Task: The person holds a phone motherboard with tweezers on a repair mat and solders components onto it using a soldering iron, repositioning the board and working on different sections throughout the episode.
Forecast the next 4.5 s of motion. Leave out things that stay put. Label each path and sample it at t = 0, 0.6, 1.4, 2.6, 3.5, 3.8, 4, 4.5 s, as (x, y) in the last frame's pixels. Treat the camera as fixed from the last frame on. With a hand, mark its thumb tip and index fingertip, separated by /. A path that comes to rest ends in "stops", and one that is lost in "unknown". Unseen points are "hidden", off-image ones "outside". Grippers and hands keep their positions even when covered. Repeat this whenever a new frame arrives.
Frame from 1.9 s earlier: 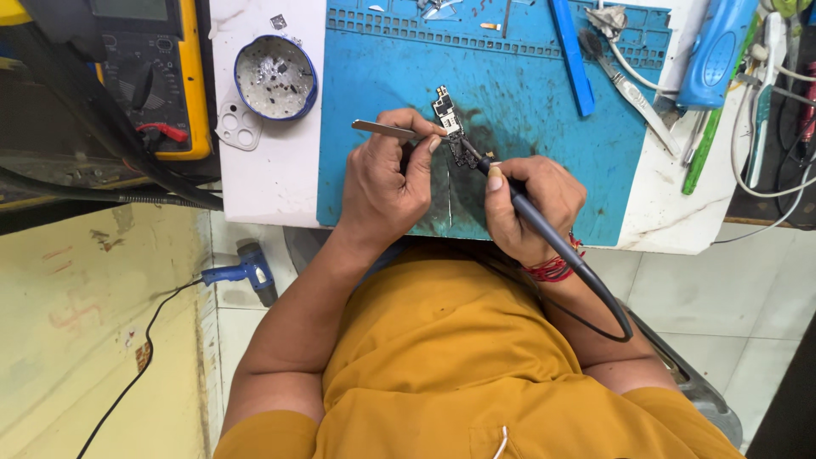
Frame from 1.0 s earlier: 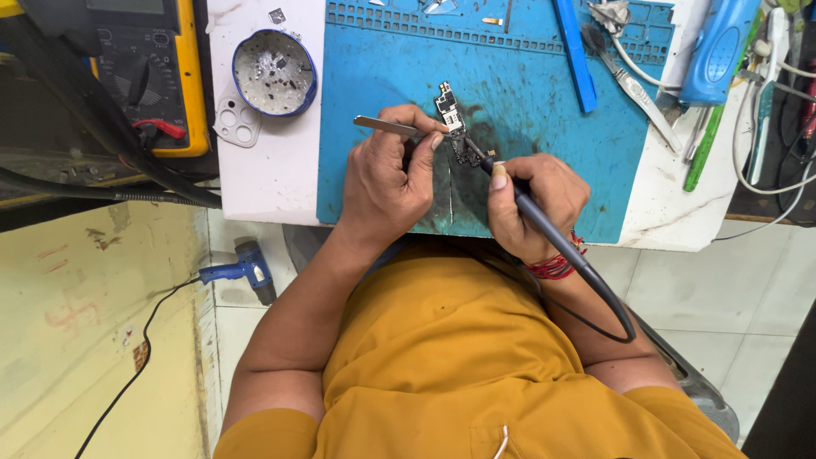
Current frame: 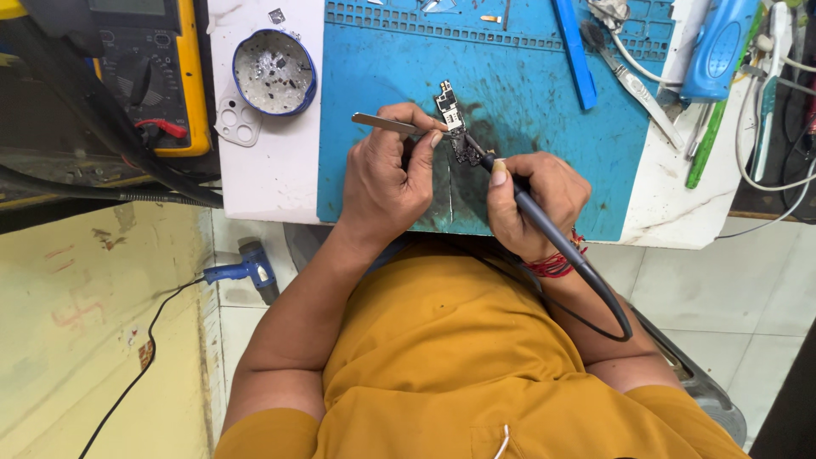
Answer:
soldering iron: (528, 205) (496, 180) (497, 190) (527, 202) stops
right hand: (500, 165)/(508, 172) (465, 163)/(484, 136) (480, 157)/(483, 140) (485, 165)/(490, 157) (492, 167)/(494, 163) stops

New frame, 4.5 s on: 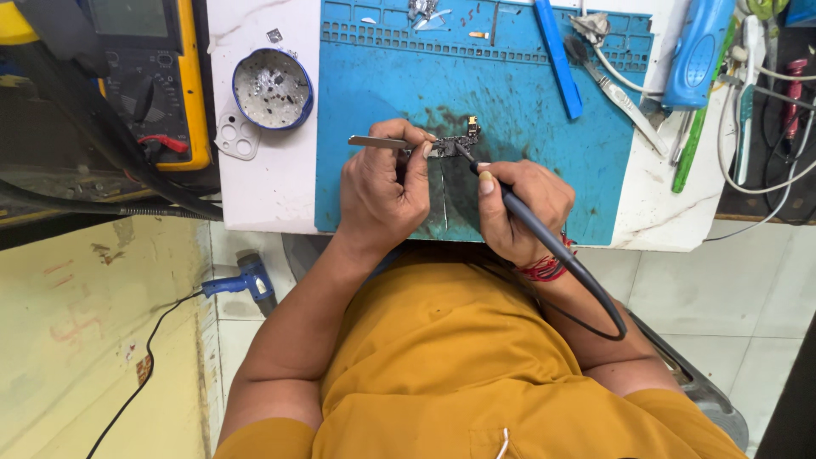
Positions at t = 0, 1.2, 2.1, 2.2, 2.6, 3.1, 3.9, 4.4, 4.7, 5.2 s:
phone circuit board: (445, 148) (447, 146) (427, 135) (432, 131) stops
soldering iron: (518, 208) (517, 203) (483, 201) (482, 207) (518, 198) (525, 207) stops
right hand: (487, 172)/(489, 171) (481, 167)/(486, 153) (456, 176)/(469, 148) (455, 182)/(465, 153) (484, 169)/(496, 155) (483, 175)/(484, 175) stops

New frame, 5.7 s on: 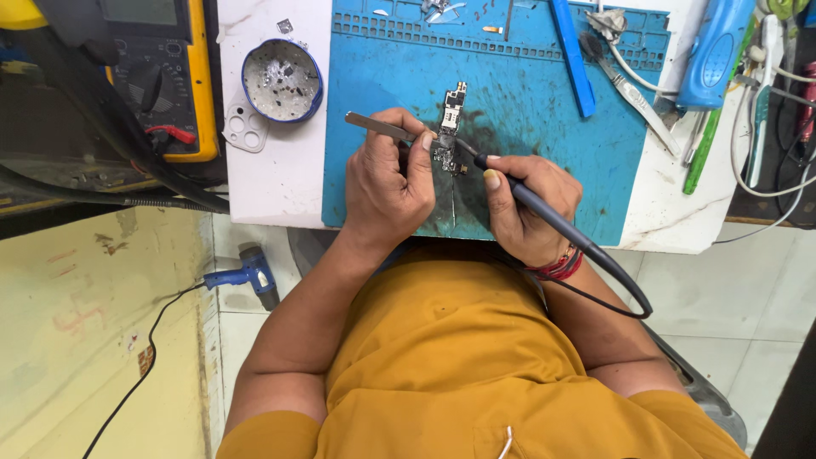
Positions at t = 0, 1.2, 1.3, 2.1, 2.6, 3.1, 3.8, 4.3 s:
phone circuit board: (449, 126) (449, 126) (449, 126) (449, 125) (450, 125) (449, 127) (451, 130) (454, 156)
metal tweezers: (390, 130) (389, 130) (389, 130) (388, 131) (388, 131) (388, 130) (344, 176) (285, 133)
soldering iron: (530, 200) (532, 206) (530, 206) (531, 206) (527, 207) (528, 208) (489, 189) (483, 167)
left hand: (425, 136)/(414, 125) (425, 135)/(415, 126) (425, 135)/(415, 126) (424, 133)/(413, 124) (426, 134)/(414, 126) (424, 133)/(414, 124) (390, 163)/(385, 148) (336, 129)/(334, 112)
right hand: (491, 168)/(495, 165) (492, 173)/(495, 172) (492, 172)/(495, 172) (490, 172)/(494, 175) (488, 174)/(492, 174) (490, 173)/(494, 174) (486, 171)/(467, 136) (472, 150)/(465, 123)

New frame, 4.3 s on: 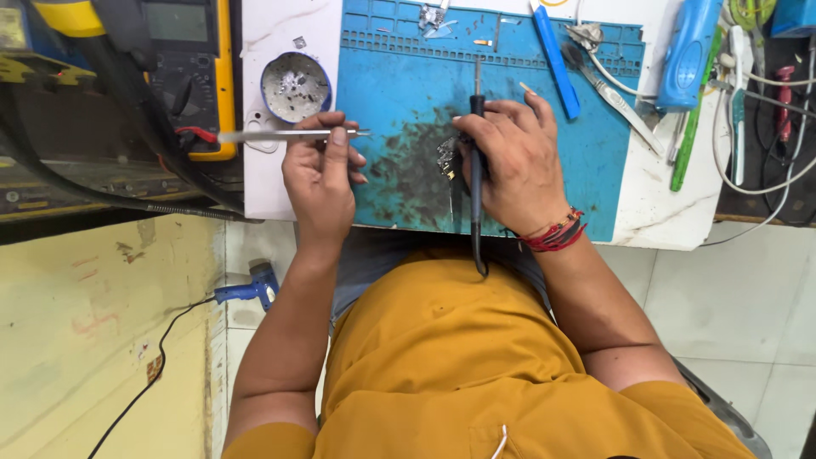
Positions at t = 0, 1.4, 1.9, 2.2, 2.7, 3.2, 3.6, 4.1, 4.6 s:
phone circuit board: (449, 153) (466, 133) stops
metal tweezers: (296, 134) (398, 117) stops
soldering iron: (476, 163) (516, 188) (517, 187) (515, 189) (520, 188) (515, 188) stops
left hand: (342, 131)/(340, 117) (432, 131)/(422, 118) stops
right hand: (466, 148)/(458, 121) (476, 161)/(482, 159) (475, 160)/(481, 158) (476, 160)/(482, 160) (479, 161)/(484, 159) (475, 160)/(481, 157) stops

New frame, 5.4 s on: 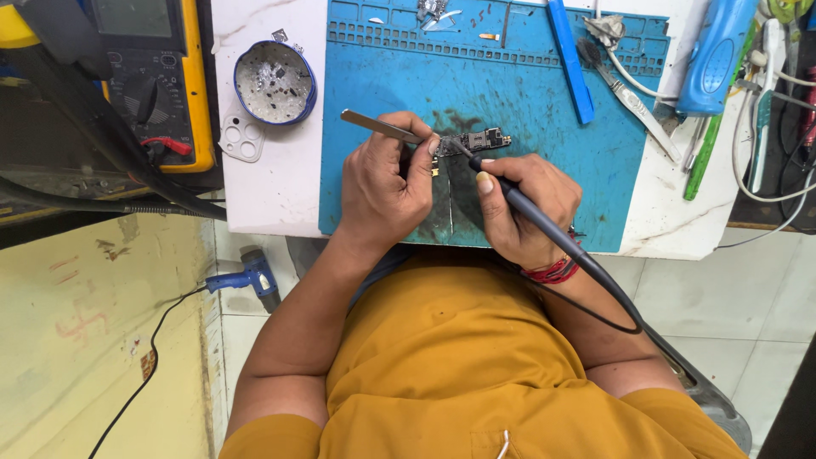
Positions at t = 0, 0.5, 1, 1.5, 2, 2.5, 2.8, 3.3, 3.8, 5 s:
phone circuit board: (471, 142) (471, 141) (471, 142) (471, 142) (464, 143) (450, 159) stops
metal tweezers: (389, 130) (394, 131) (395, 130) (395, 129) (410, 136) (392, 133) (406, 139) stops
soldering iron: (524, 205) (519, 206) (518, 206) (520, 205) (497, 184) (515, 192) (550, 197) (549, 201) stops
left hand: (432, 139)/(422, 130) (434, 138)/(425, 129) (434, 137)/(425, 129) (434, 138)/(424, 129) (442, 153)/(434, 141) (435, 137)/(426, 129) (447, 145)/(443, 136) stops
right hand: (483, 170)/(490, 164) (477, 172)/(487, 167) (477, 172)/(486, 166) (478, 170)/(487, 164) (478, 158)/(483, 128) (480, 171)/(513, 131) (504, 161)/(504, 152) (502, 162)/(501, 163) (503, 162)/(503, 163) (504, 165)/(505, 170)

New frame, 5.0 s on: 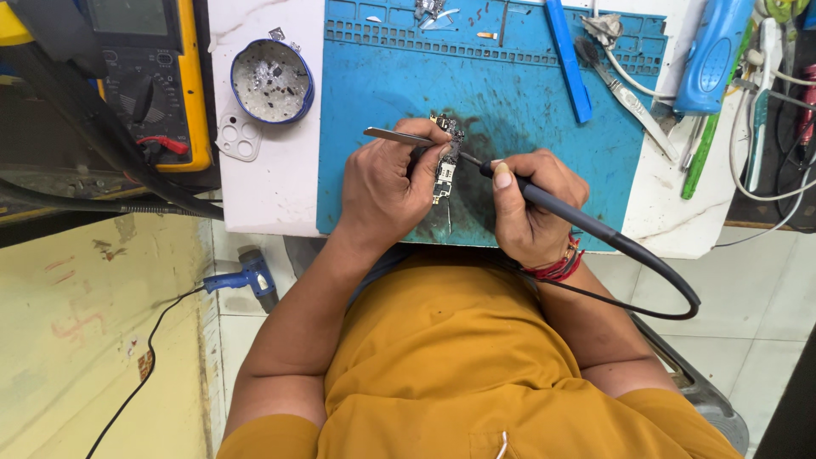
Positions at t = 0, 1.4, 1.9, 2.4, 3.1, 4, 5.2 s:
soldering iron: (551, 204) (549, 209) (545, 209) (545, 209) (555, 217) (533, 227) (532, 224)
right hand: (502, 164)/(502, 168) (499, 172)/(501, 177) (498, 170)/(498, 175) (497, 171)/(498, 177) (509, 178)/(514, 177) (494, 190)/(499, 187) (495, 185)/(501, 186)

